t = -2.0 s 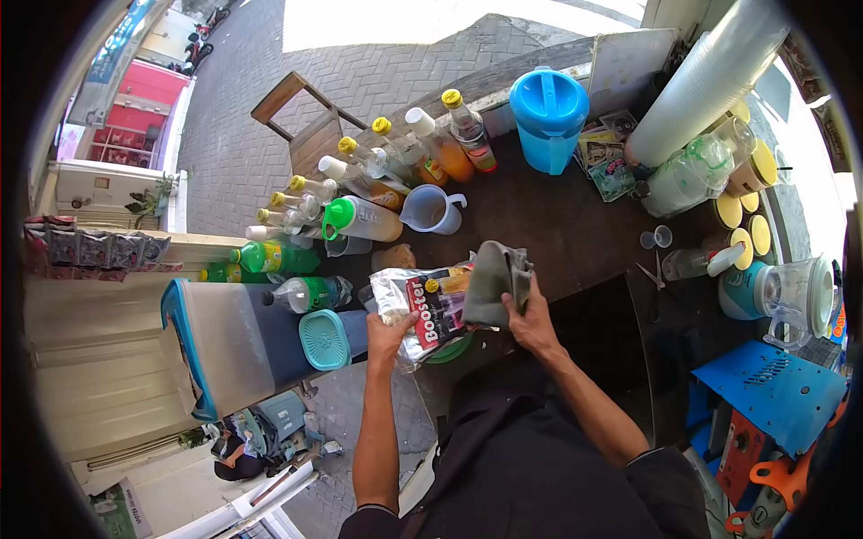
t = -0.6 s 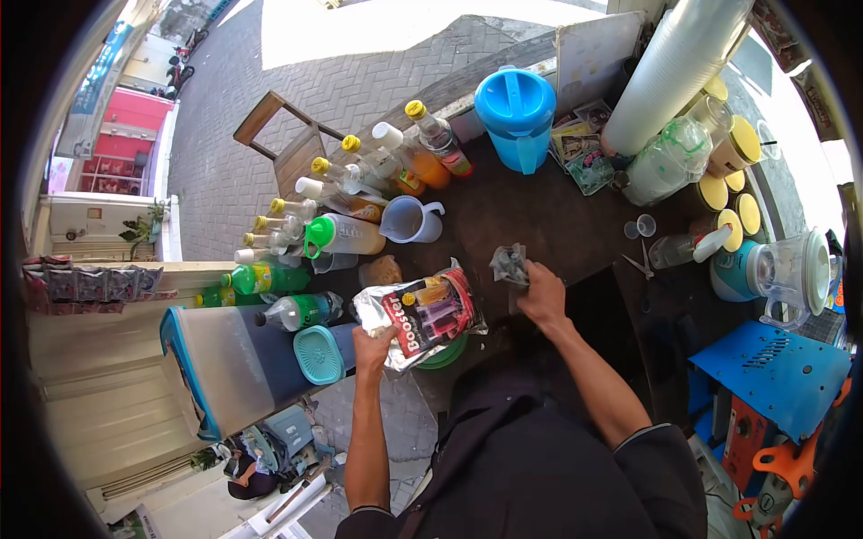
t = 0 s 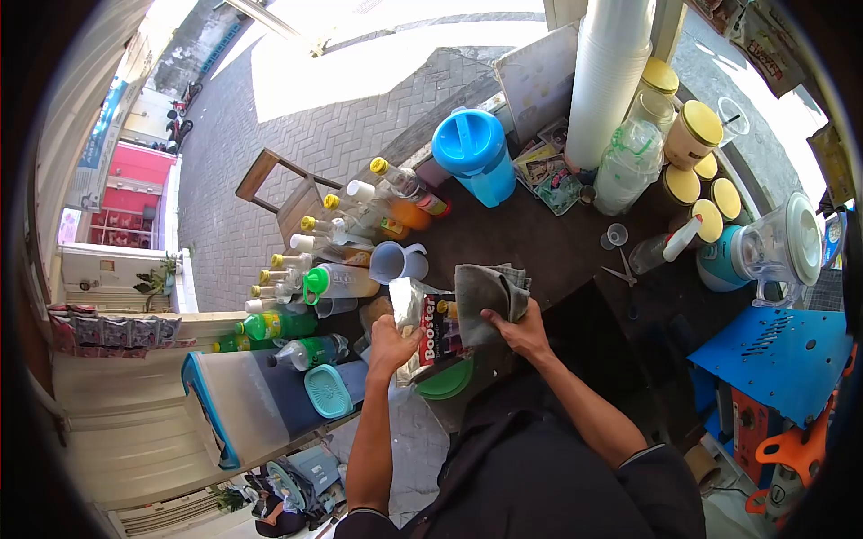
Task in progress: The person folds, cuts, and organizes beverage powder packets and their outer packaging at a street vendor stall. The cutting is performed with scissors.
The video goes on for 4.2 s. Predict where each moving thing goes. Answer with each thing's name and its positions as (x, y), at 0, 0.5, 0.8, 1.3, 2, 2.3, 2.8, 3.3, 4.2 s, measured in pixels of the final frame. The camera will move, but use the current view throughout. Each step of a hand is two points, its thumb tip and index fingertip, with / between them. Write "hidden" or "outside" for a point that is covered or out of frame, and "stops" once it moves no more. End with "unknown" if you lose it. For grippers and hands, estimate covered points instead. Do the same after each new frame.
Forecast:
Booster powder foil pouch: (434, 330) (416, 354) (418, 358) (423, 329) (431, 330) (410, 342) (428, 312) (416, 323) (441, 331)
folded grey cloth: (488, 299) (431, 309) (431, 313) (528, 246) (479, 263) stops
left hand: (421, 329)/(413, 325) (393, 299)/(410, 298) (403, 300)/(418, 299) (410, 323)/(411, 316) (426, 336)/(417, 321) (340, 346)/(345, 348) (419, 333)/(393, 313) (402, 340)/(399, 331) (395, 346)/(400, 341)
right hand: (486, 310)/(494, 291) (431, 312)/(433, 293) (435, 319)/(435, 299) (538, 263)/(574, 251) (445, 296)/(441, 292) (452, 286)/(453, 286) (455, 304)/(445, 276) (434, 296)/(430, 290) (476, 295)/(474, 291)

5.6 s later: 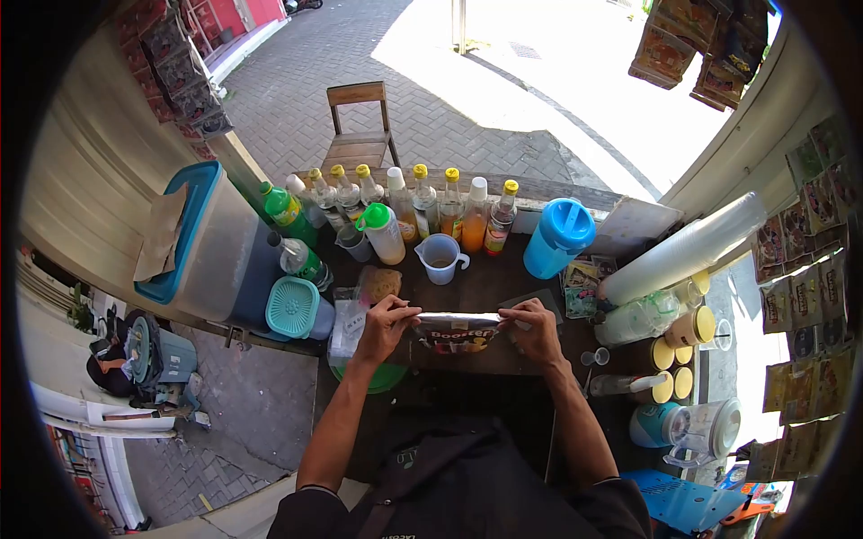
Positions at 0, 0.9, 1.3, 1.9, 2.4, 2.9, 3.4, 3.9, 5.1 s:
Booster powder foil pouch: (457, 333) (453, 334) (426, 334) (450, 335) (456, 333) (462, 332) (485, 334) (475, 332) (459, 331)
left hand: (416, 318)/(419, 307) (414, 314)/(420, 310) (409, 319)/(420, 313) (415, 315)/(424, 312) (415, 314)/(422, 310) (433, 308)/(437, 290) (487, 324)/(492, 315) (458, 317)/(462, 313) (413, 311)/(416, 308)
right hand: (506, 322)/(501, 313) (503, 326)/(502, 315) (431, 329)/(432, 322) (472, 323)/(466, 319) (500, 321)/(493, 317) (516, 324)/(507, 322) (514, 327)/(506, 319) (515, 323)/(506, 318) (514, 320)/(506, 315)

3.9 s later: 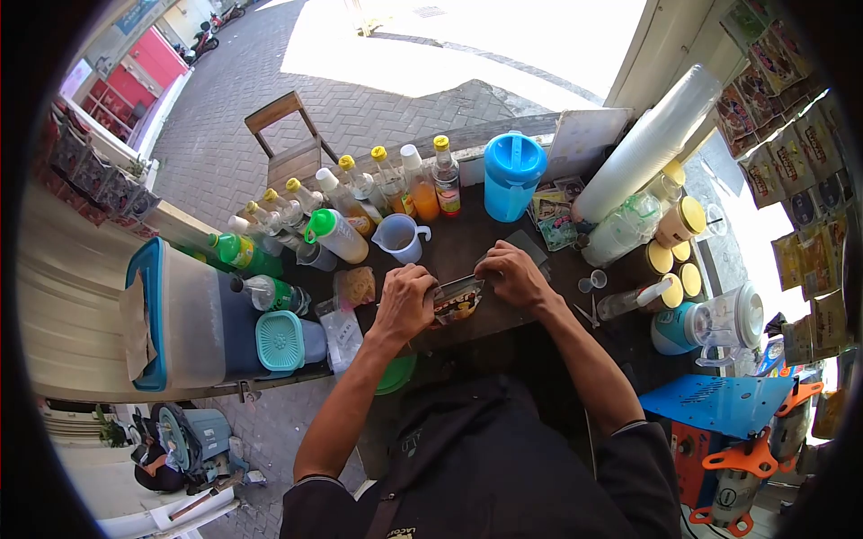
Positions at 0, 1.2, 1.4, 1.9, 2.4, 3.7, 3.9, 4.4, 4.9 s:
Booster powder foil pouch: (454, 302) (439, 306) (438, 306) (438, 302) (437, 300) (438, 311) stops
left hand: (432, 293)/(434, 287) (387, 303)/(389, 299) (388, 304)/(385, 301) (392, 294)/(394, 288) (393, 300)/(393, 283) (394, 311)/(396, 306) (395, 312)/(397, 305) (393, 313)/(396, 307) (396, 301)/(396, 299)
right hand: (493, 278)/(481, 276) (490, 275)/(480, 274) (490, 276)/(485, 275) (480, 274)/(474, 265) (479, 274)/(471, 261) (495, 298)/(483, 291) (483, 296)/(474, 285) (478, 300)/(469, 290) (491, 286)/(484, 284)

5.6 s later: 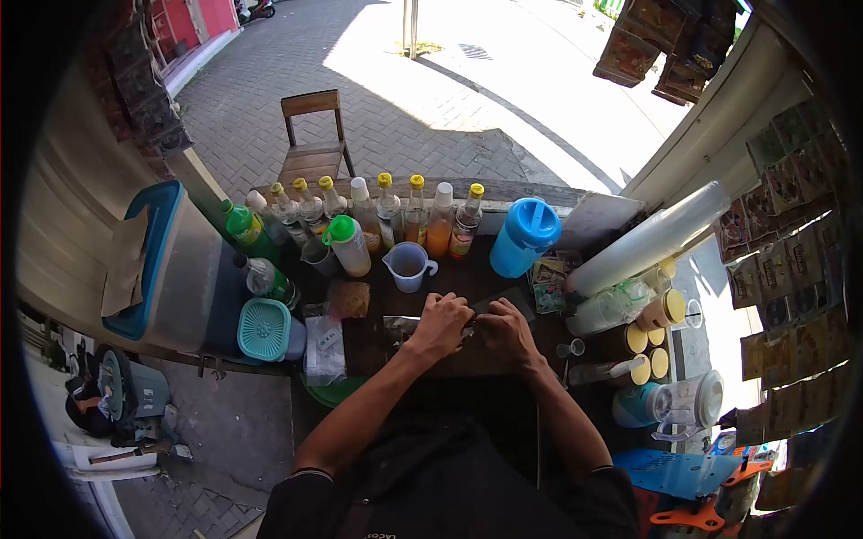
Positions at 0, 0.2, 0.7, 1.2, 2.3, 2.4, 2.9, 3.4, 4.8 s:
Booster powder foil pouch: (409, 327) (407, 327) (408, 329) (455, 334) (448, 341) (446, 343) (440, 337) (426, 336) (398, 344)
left hand: (461, 325)/(466, 320) (463, 324)/(471, 317) (461, 330)/(468, 322) (448, 325)/(459, 317) (438, 337)/(443, 325) (438, 337)/(443, 325) (423, 326)/(429, 318) (407, 325)/(410, 319) (383, 339)/(388, 330)
right hand: (486, 330)/(478, 323) (487, 329)/(479, 322) (482, 329)/(476, 323) (476, 327)/(471, 318) (470, 330)/(463, 315) (461, 332)/(455, 318) (456, 333)/(452, 325) (443, 331)/(442, 324) (399, 343)/(405, 334)

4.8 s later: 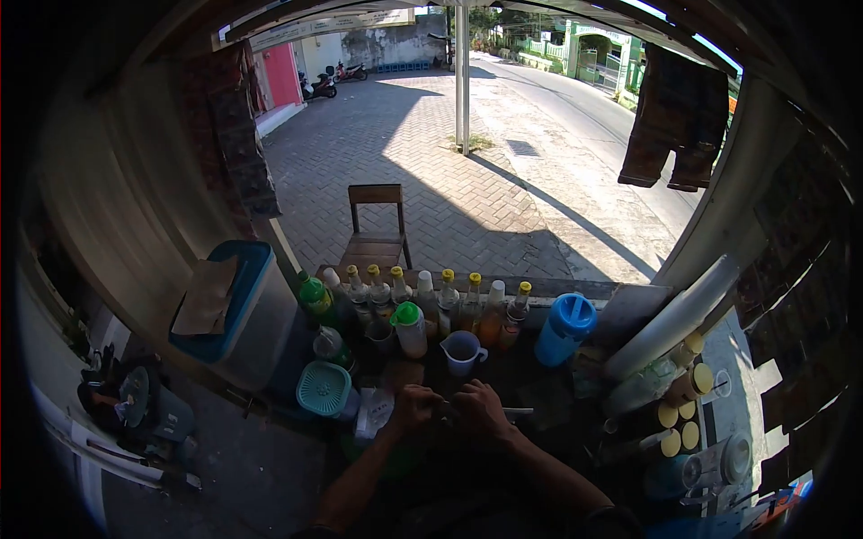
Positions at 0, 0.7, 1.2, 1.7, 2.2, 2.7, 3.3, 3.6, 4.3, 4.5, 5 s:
Booster powder foil pouch: (449, 414) (480, 414) (482, 408) (477, 397) (465, 363) stops
small pink zip bag with tan contents: (403, 375) (403, 375) (403, 375) (403, 375) (403, 375) (407, 378) (451, 421) (455, 427) (454, 447) (454, 446) (446, 438)
left hand: (436, 409)/(441, 402) (444, 392)/(438, 398) (438, 391)/(439, 392) (439, 375)/(434, 374) (401, 369)/(393, 362) (404, 380)/(384, 380) (443, 420)/(443, 413) (438, 441)/(440, 436) (452, 452)/(456, 446) (455, 452)/(457, 445) (444, 440)/(439, 440)
right hand: (450, 412)/(457, 405) (528, 409)/(526, 407) (533, 406)/(532, 388) (522, 386)/(523, 378) (510, 375)/(526, 354) (524, 467)/(534, 449) (458, 430)/(461, 413) (455, 435)/(453, 421) (457, 442)/(462, 440) (459, 441)/(466, 437) (463, 442)/(456, 435)

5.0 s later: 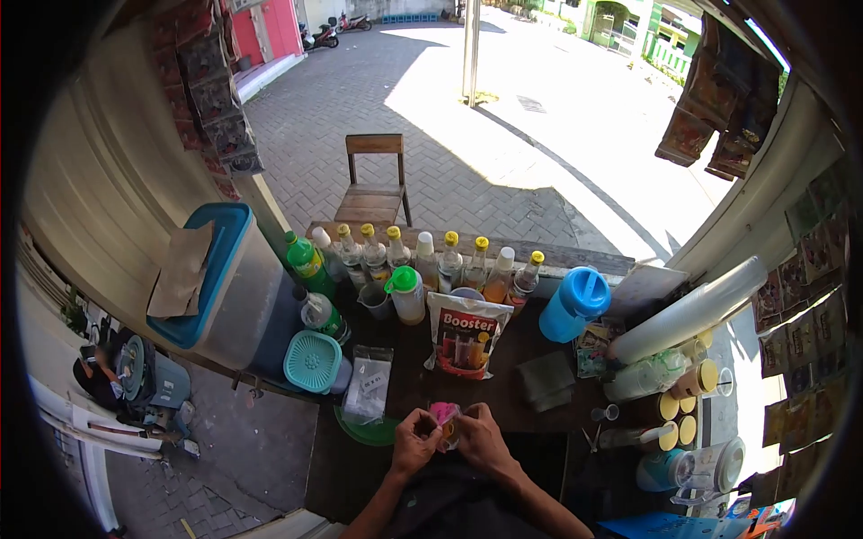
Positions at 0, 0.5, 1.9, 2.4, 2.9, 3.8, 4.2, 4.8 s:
Booster powder foil pouch: (467, 337) (467, 337) (474, 341) (476, 358) (483, 378) (461, 375) (457, 373) (492, 375)
small pink zip bag with tan contents: (444, 424) (453, 440) (402, 379) stops
left hand: (441, 426)/(436, 426) (450, 434)/(440, 423) (495, 312)/(500, 300) (498, 351)/(497, 341) (488, 386)/(493, 381) (439, 364)/(444, 359) (426, 355)/(423, 355) (503, 381)/(501, 352)
right hand: (461, 428)/(454, 420) (451, 426)/(452, 420) (509, 433)/(511, 425) (510, 436)/(514, 422) (507, 389)/(507, 378) (501, 380)/(492, 374) (506, 375)/(502, 369) (506, 372)/(507, 362)

